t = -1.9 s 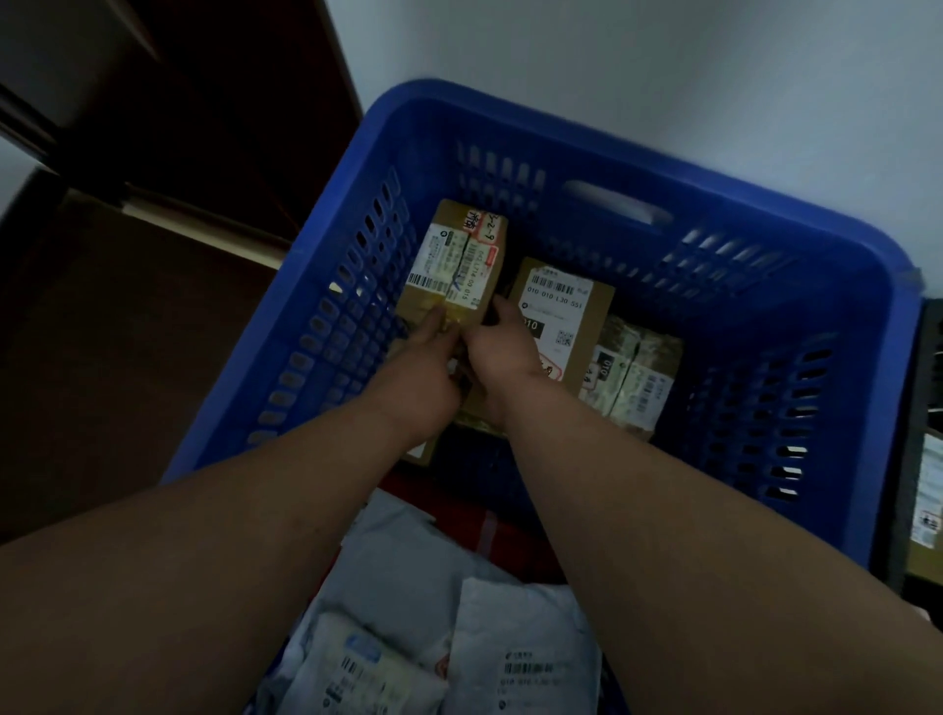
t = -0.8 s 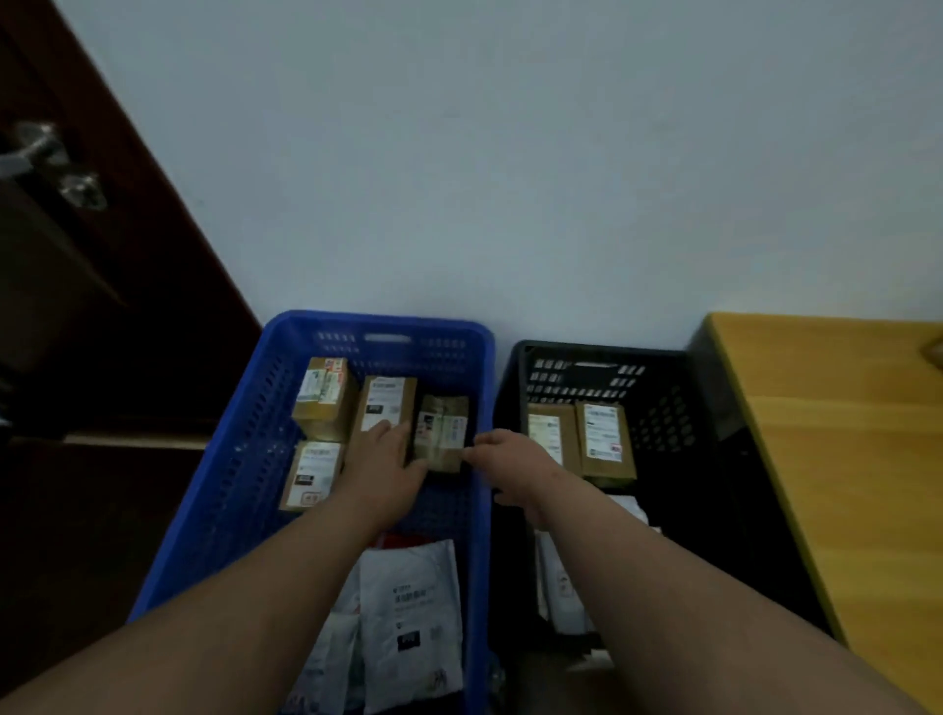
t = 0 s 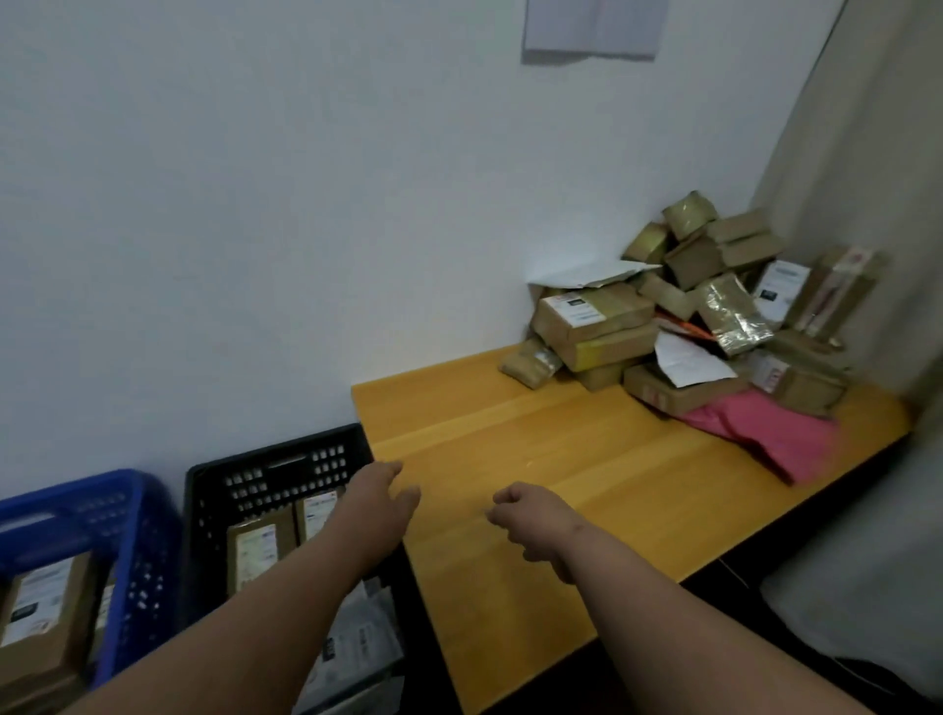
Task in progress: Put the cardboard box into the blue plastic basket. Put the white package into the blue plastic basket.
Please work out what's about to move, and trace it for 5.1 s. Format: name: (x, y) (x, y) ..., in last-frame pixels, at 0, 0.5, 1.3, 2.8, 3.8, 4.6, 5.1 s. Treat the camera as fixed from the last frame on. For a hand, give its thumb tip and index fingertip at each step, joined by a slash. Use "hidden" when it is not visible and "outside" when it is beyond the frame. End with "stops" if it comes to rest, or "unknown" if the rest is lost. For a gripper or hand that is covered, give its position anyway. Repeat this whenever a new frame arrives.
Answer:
glossy white bubble mailer: (586, 274) (586, 274) (587, 271) (543, 314) (144, 628) outside outside
left hand: (415, 481)/(395, 455) (512, 405)/(492, 392) (545, 313)/(522, 307) (513, 340)/(511, 331) outside outside outside
right hand: (488, 504)/(493, 494) (582, 439)/(579, 439) (596, 287)/(592, 261) (583, 300)/(574, 294) (225, 626)/(206, 576) outside outside

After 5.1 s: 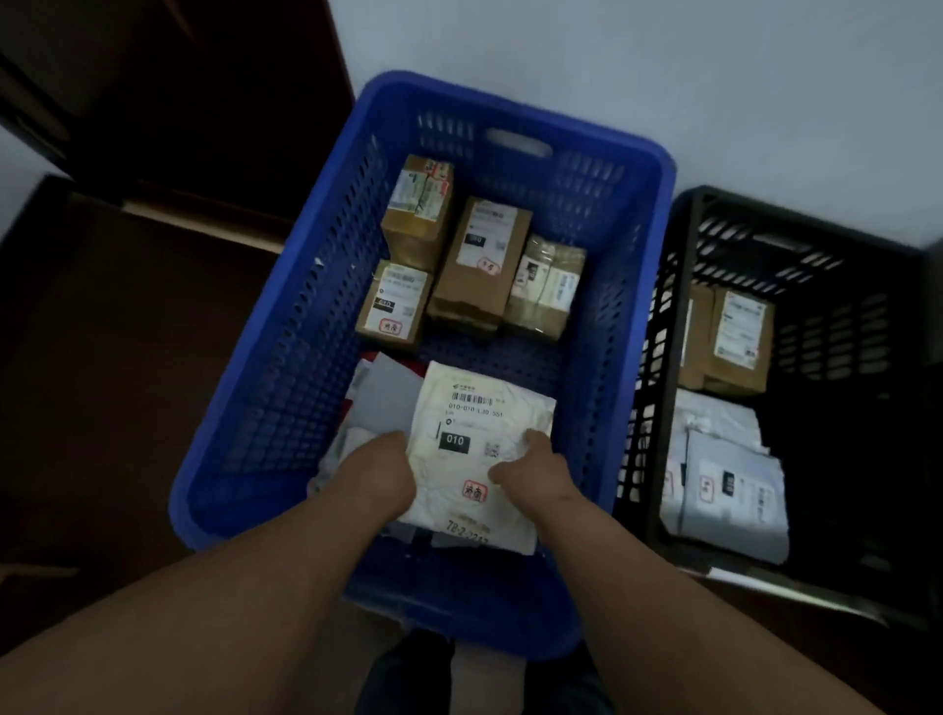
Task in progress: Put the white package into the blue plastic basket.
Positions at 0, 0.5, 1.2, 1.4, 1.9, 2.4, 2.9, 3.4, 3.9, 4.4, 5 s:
glossy white bubble mailer: (474, 456) (483, 499) (501, 483) stops
left hand: (401, 461)/(403, 470) (425, 513)/(425, 484) outside/(918, 618) outside outside outside outside outside outside outside outside
right hand: (496, 468)/(519, 436) (494, 513)/(503, 509) outside outside outside outside outside outside outside unknown

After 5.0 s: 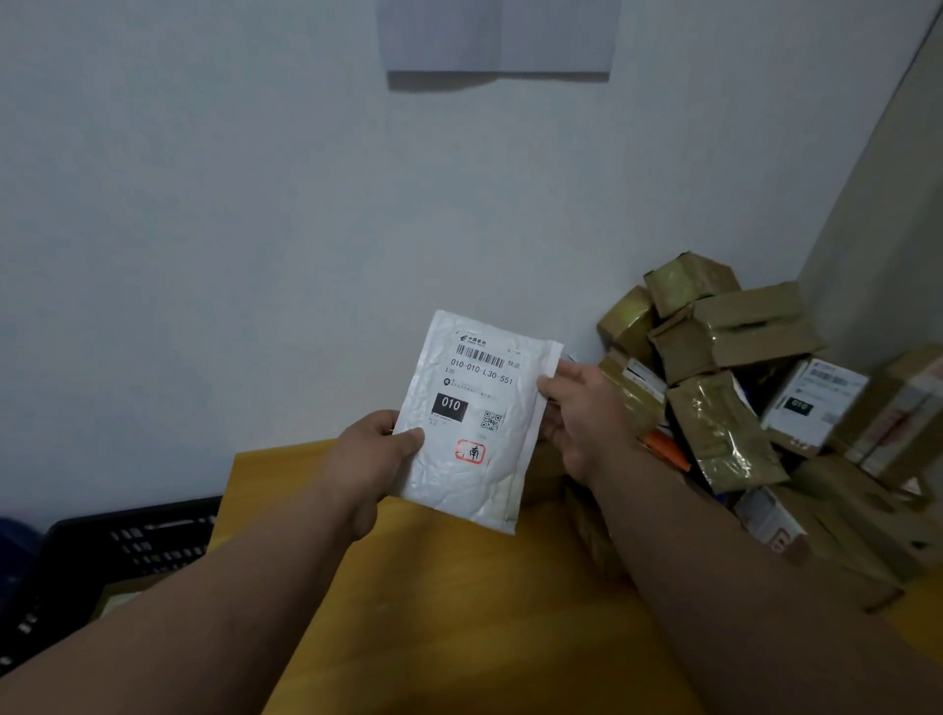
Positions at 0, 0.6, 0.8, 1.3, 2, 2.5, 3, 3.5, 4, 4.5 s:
white padded mailer: (474, 420) (415, 455) (354, 492) outside outside outside outside outside outside hidden
left hand: (416, 433)/(425, 427) (361, 498)/(362, 491) (297, 538)/(299, 527) outside outside outside outside outside outside outside
right hand: (536, 384)/(540, 366) (452, 444)/(449, 425) (384, 511)/(385, 464) (5, 673)/(22, 616) outside outside outside outside outside outside

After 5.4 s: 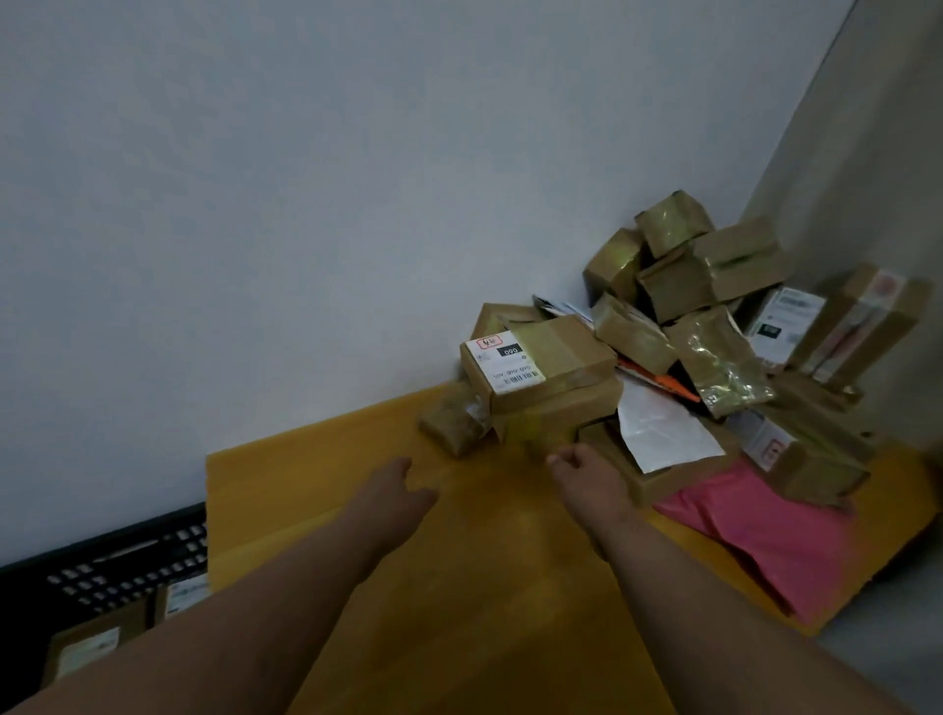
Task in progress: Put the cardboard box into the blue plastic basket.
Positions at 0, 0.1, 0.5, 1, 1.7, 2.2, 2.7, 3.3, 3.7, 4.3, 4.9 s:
flat cardboard box with 060 label: (538, 363) (538, 363) (538, 358) (515, 349) (373, 600) (325, 561) (349, 558) outside outside outside outside
left hand: (434, 482)/(404, 452) (456, 449)/(426, 432) (495, 377)/(486, 379) (471, 390)/(455, 370) (275, 471)/(278, 468) (251, 630)/(232, 582) (261, 586)/(177, 567) outside outside outside outside
right hand: (551, 452)/(550, 454) (568, 407)/(578, 403) (596, 362)/(604, 357) (589, 373)/(592, 367) (381, 496)/(382, 459) (417, 479)/(396, 492) (447, 515)/(440, 508) outside/(120, 660) outside outside outside

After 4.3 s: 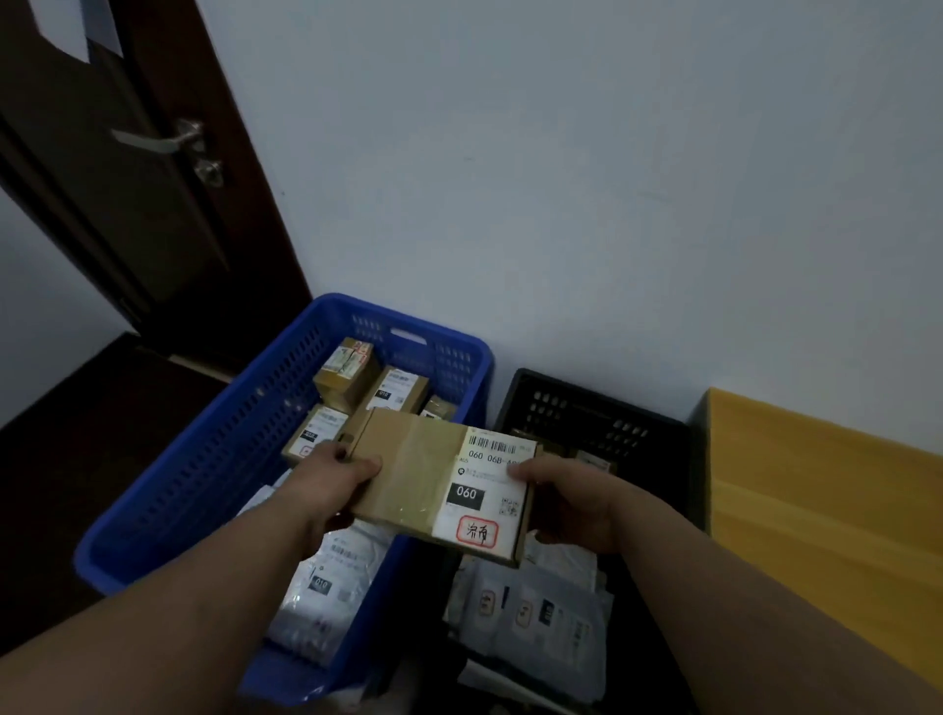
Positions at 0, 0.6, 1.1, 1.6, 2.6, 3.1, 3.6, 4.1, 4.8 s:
flat cardboard box with 060 label: (442, 484) (342, 433) (335, 434) (405, 425) (424, 425) (426, 420) (426, 429) stops
left hand: (379, 457)/(361, 448) (296, 388)/(298, 377) (311, 431)/(320, 426) (363, 448)/(377, 433) (384, 455)/(392, 451) (385, 459)/(395, 452) (375, 448)/(374, 447) (400, 432)/(400, 430) (635, 607)/(629, 594)
right hand: (509, 476)/(504, 474) (382, 453)/(393, 445) (335, 475)/(350, 469) (394, 453)/(399, 457) (406, 456)/(411, 456) (399, 455)/(398, 453) (385, 435)/(382, 446) (444, 425)/(441, 433) outside

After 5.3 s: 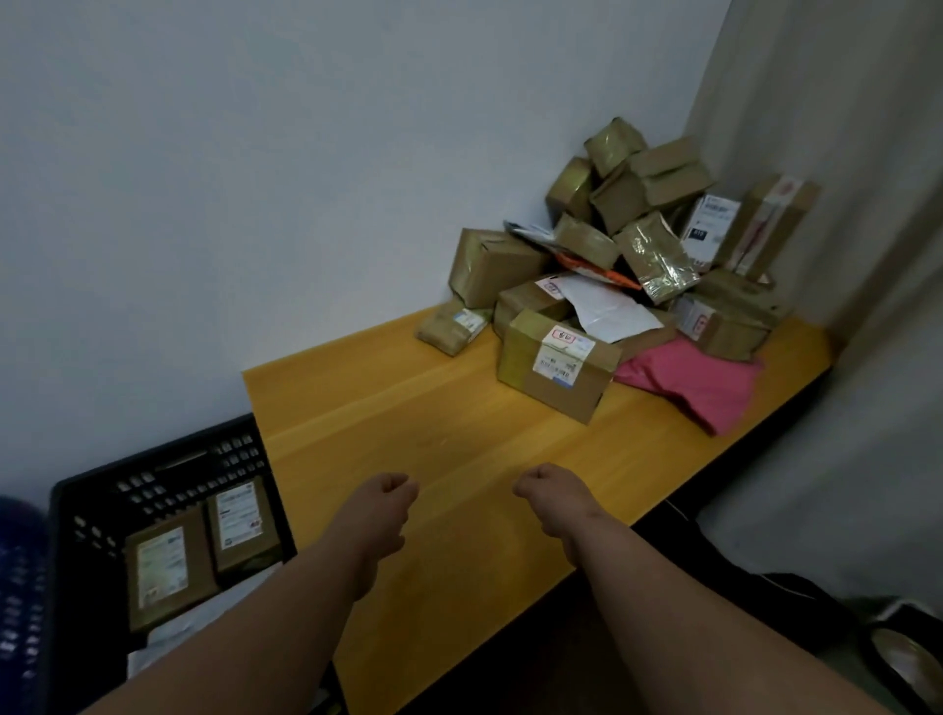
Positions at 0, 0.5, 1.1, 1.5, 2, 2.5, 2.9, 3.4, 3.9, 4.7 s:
cardboard box with yellow-taped end: (557, 364) (559, 360) (547, 368) (473, 342) (387, 344) (317, 415) (271, 411) (115, 530) outside outside
left hand: (415, 476)/(404, 476) (469, 401)/(461, 406) (507, 384)/(503, 391) (527, 340)/(464, 367) (459, 351)/(377, 361) (324, 472)/(231, 398) (215, 453)/(188, 445) outside outside outside
right hand: (514, 479)/(517, 485) (590, 396)/(590, 382) (581, 371)/(587, 357) (520, 370)/(527, 342) (425, 412)/(447, 364) (363, 341)/(384, 337) (331, 380)/(329, 387) (161, 509)/(176, 516) outside outside

